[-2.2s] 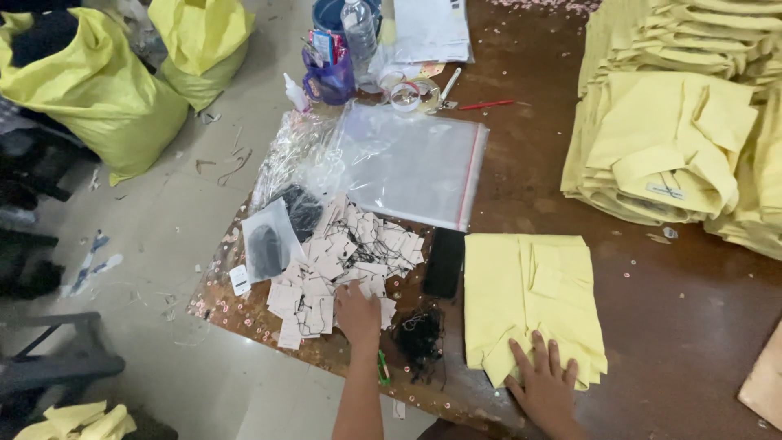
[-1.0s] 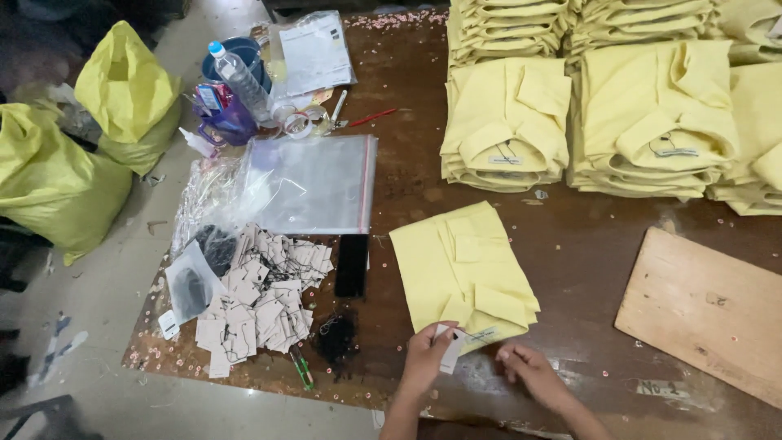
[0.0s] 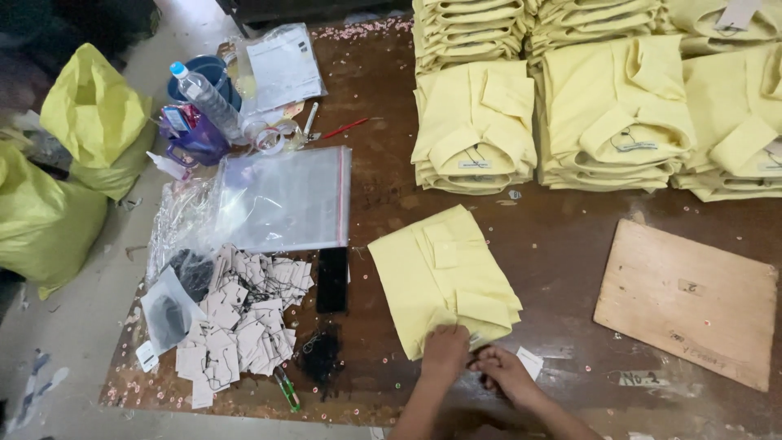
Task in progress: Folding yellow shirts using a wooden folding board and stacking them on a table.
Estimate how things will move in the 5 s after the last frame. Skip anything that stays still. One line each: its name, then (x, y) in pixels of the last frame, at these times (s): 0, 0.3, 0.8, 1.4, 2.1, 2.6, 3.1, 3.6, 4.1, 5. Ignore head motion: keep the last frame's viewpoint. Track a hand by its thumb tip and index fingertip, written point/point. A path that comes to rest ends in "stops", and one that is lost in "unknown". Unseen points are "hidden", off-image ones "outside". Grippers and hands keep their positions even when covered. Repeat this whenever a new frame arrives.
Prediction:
pale pink hang tag: (529, 363) (530, 360) (534, 362) (533, 358) hidden hidden (489, 377) stops
left hand: (463, 345)/(462, 343) (483, 352)/(490, 340) (485, 349)/(496, 340) (479, 336)/(477, 344) (465, 323)/(455, 303) (483, 343)/(484, 322) (485, 349)/(492, 327) (484, 348)/(490, 324) (489, 346)/(489, 327) (489, 346)/(495, 335)
right hand: (479, 364)/(480, 359) (489, 353)/(489, 360) (490, 352)/(489, 348) (495, 361)/(496, 349) (516, 360)/(502, 347) (497, 366)/(498, 362) (491, 353)/(489, 353) (491, 348)/(490, 349) (490, 347)/(489, 350) (481, 368)/(488, 353)

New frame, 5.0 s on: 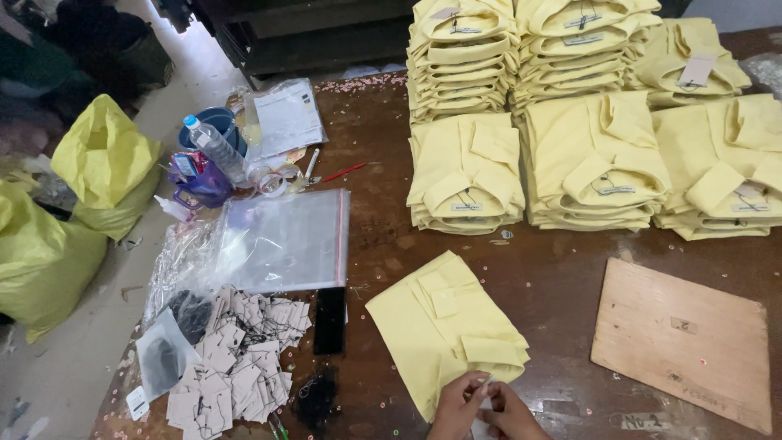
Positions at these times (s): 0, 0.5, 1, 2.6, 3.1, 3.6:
folded yellow shirt: (447, 332) (447, 332) (447, 332) (425, 344) (448, 355) (649, 328)
pale pink hang tag: (484, 425) (493, 399) hidden hidden hidden hidden
left hand: (483, 388)/(488, 376) (460, 401)/(462, 369) (469, 398)/(478, 371) (438, 436)/(439, 413) unknown
right hand: (477, 411)/(483, 395) (503, 387)/(502, 382) (476, 378)/(469, 375) (489, 344)/(498, 333) (484, 365)/(490, 356) (701, 339)/(698, 326)

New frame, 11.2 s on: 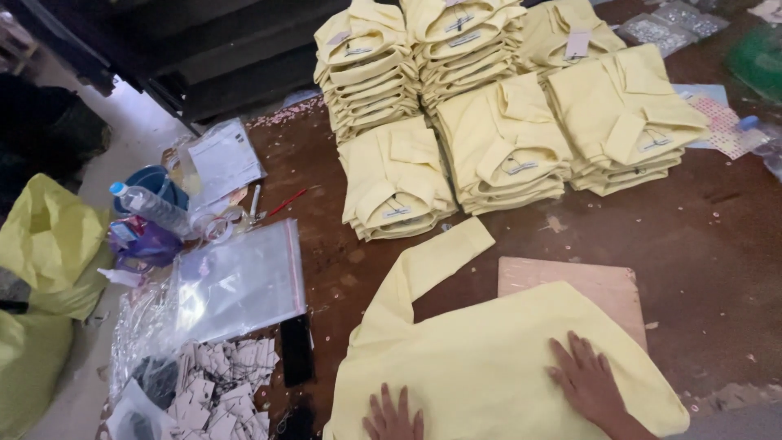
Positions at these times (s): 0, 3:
long-sleeved yellow shirt: (495, 367) (491, 335)
wooden folding board: (580, 293) (634, 254)
left hand: (421, 409)/(403, 386) (469, 369)/(464, 348)
right hand: (552, 370)/(553, 342) (682, 241)/(683, 240)

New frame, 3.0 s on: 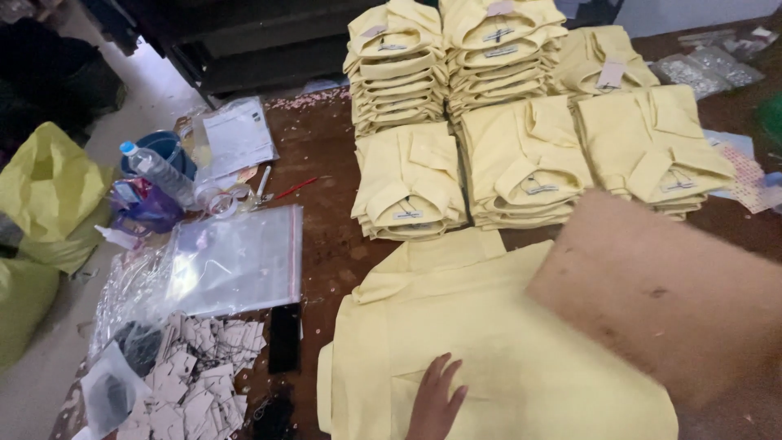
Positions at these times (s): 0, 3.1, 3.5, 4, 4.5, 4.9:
long-sleeved yellow shirt: (489, 354) (504, 407) (494, 377) (494, 356) stops
wooden folding board: (662, 296) (371, 366) stops
left hand: (463, 386)/(459, 364) outside (362, 416)/(357, 386) outside/(432, 437) outside outside/(330, 433)
right hand: (710, 289)/(710, 288) outside (506, 436)/(525, 405) outside/(519, 415) (597, 431)/(639, 421) (567, 427)/(599, 403)

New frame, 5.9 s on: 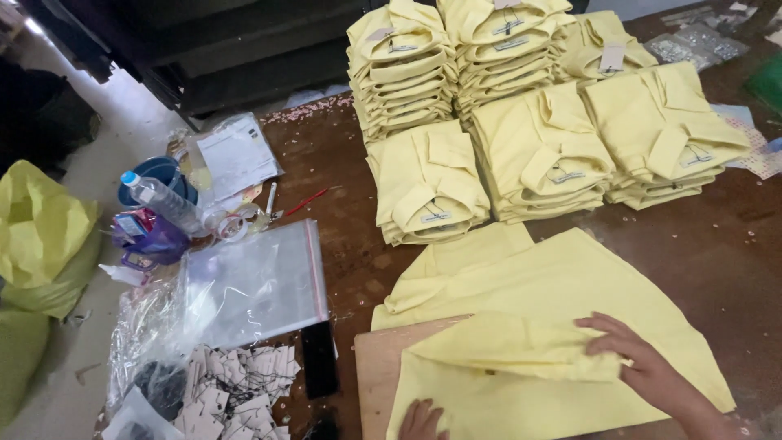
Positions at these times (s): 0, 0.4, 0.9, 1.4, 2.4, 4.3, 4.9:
long-sleeved yellow shirt: (538, 342) (543, 341) (544, 332) (532, 317) (548, 362) (545, 333) (559, 368)
left hand: (448, 428)/(441, 408) (443, 414)/(438, 411) (444, 369)/(429, 355) (414, 282)/(397, 279) (417, 374)/(421, 363) (404, 374)/(392, 359) (473, 389)/(469, 371)
right hand: (621, 364)/(589, 352) (609, 371)/(605, 346) (594, 342)/(589, 330) (564, 240)/(552, 226) (638, 337)/(633, 328) (507, 286)/(515, 296) unknown

